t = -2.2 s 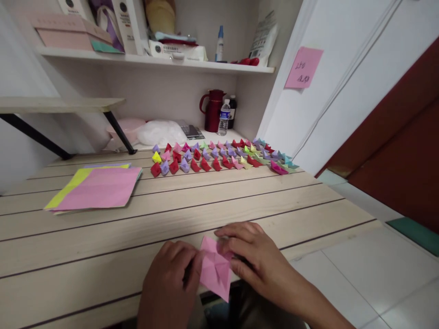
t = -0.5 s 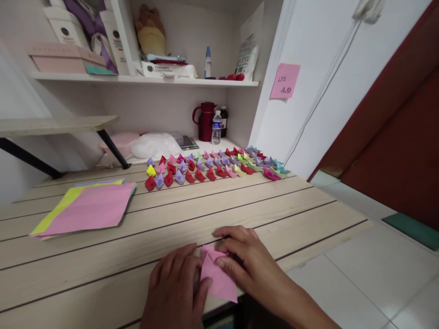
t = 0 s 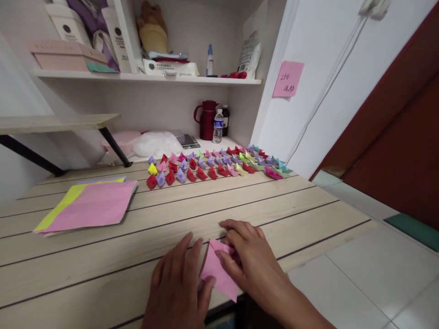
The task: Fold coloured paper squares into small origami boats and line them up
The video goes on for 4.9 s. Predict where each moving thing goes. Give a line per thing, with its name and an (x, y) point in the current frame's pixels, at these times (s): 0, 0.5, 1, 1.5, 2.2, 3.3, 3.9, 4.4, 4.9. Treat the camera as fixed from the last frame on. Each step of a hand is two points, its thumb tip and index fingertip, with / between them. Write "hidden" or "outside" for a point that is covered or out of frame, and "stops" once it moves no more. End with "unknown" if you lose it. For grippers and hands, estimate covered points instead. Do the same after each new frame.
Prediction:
pink folded origami paper: (219, 270) (226, 261) (223, 261) (222, 258) (228, 262) (239, 263) (250, 263) (242, 279) (228, 274)
left hand: (203, 273)/(204, 248) (205, 278)/(218, 255) (208, 279)/(213, 257) (213, 270)/(214, 253) (210, 257)/(213, 261) (222, 280)/(233, 251) (218, 295)/(202, 250) (225, 258)/(217, 280) (214, 247)/(218, 245)
right hand: (221, 250)/(225, 251) (247, 247)/(229, 228) (235, 259)/(228, 244) (231, 250)/(230, 252) (238, 243)/(233, 240) (252, 294)/(239, 249) (252, 273)/(249, 265) (284, 272)/(274, 252) (248, 288)/(227, 267)

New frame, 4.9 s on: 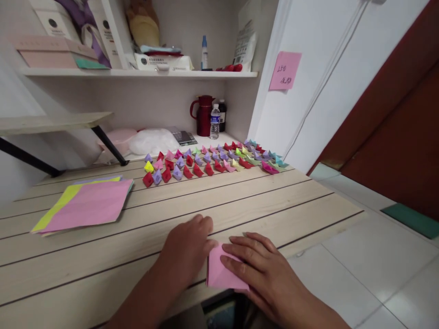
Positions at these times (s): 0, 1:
pink folded origami paper: (221, 269) (221, 260)
left hand: (208, 243)/(211, 241) (208, 267)/(207, 270)
right hand: (240, 281)/(219, 262) (230, 254)/(236, 260)

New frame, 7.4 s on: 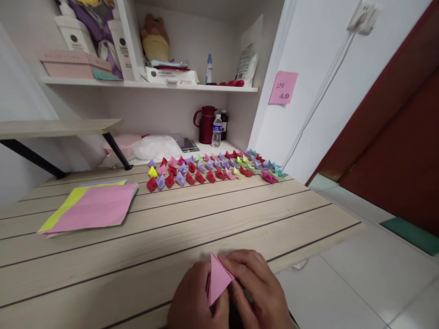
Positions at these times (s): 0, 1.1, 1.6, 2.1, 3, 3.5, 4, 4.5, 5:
pink folded origami paper: (218, 278) (221, 274) (220, 273) (224, 278) (254, 277) (247, 288) (224, 271) (227, 284) (227, 283)
right hand: (235, 281)/(220, 258) (234, 271)/(226, 270) (233, 272)/(233, 278) (238, 274)/(230, 279) (245, 269)/(251, 276) (237, 278)/(246, 286) (235, 267)/(229, 268) (233, 271)/(223, 273) (238, 273)/(227, 265)

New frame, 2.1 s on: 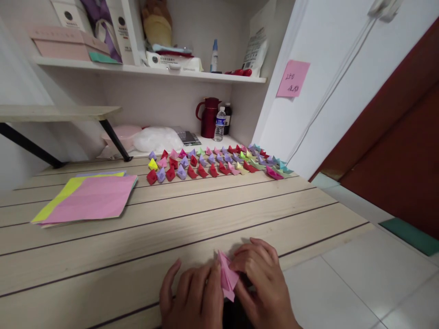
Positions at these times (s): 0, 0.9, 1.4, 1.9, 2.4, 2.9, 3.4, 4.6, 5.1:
pink folded origami paper: (227, 276) (260, 277) (253, 288) (227, 268) (230, 282) (230, 281) (232, 269) stops
right hand: (241, 272)/(234, 277) (251, 267)/(257, 275) (242, 277)/(251, 286) (239, 264)/(233, 266) (237, 269)/(226, 271) (242, 271)/(231, 263) (242, 266)/(231, 265) (243, 287)/(235, 274) (252, 287)/(239, 268)

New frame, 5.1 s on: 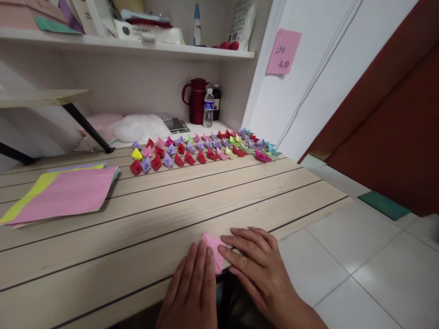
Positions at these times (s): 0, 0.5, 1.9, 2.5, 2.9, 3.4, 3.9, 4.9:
pink folded origami paper: (215, 251) (212, 256) (216, 257) (213, 257) (213, 257) (214, 257) (214, 257) (216, 266)
left hand: (202, 287)/(212, 256) (202, 270)/(212, 256) (204, 272)/(206, 249) (204, 263)/(205, 260) (201, 253)/(201, 256) (200, 242)/(201, 241) (199, 276)/(215, 249) (203, 280)/(212, 259)
right hand: (236, 265)/(222, 249) (228, 259)/(218, 255) (226, 270)/(216, 244) (226, 255)/(219, 253) (219, 239)/(220, 244) (214, 235)/(221, 242) (216, 237)/(220, 241) (228, 269)/(215, 260)

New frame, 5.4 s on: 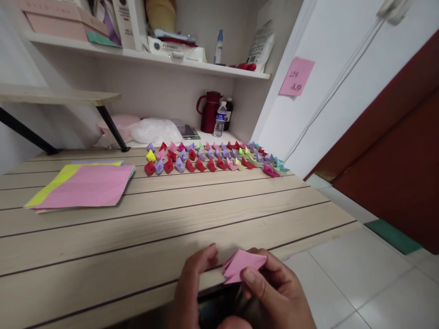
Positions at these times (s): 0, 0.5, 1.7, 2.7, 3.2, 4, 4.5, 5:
pink folded origami paper: (241, 265) (237, 282) (228, 270) (219, 254) (211, 256) (210, 254) (214, 275) (221, 229)
right hand: (244, 270)/(243, 280) (265, 278)/(255, 270) (240, 276)/(231, 265) (235, 261)/(231, 250) (228, 282)/(220, 251) (222, 284)/(216, 253) (232, 278)/(225, 283) (224, 222)/(230, 227)

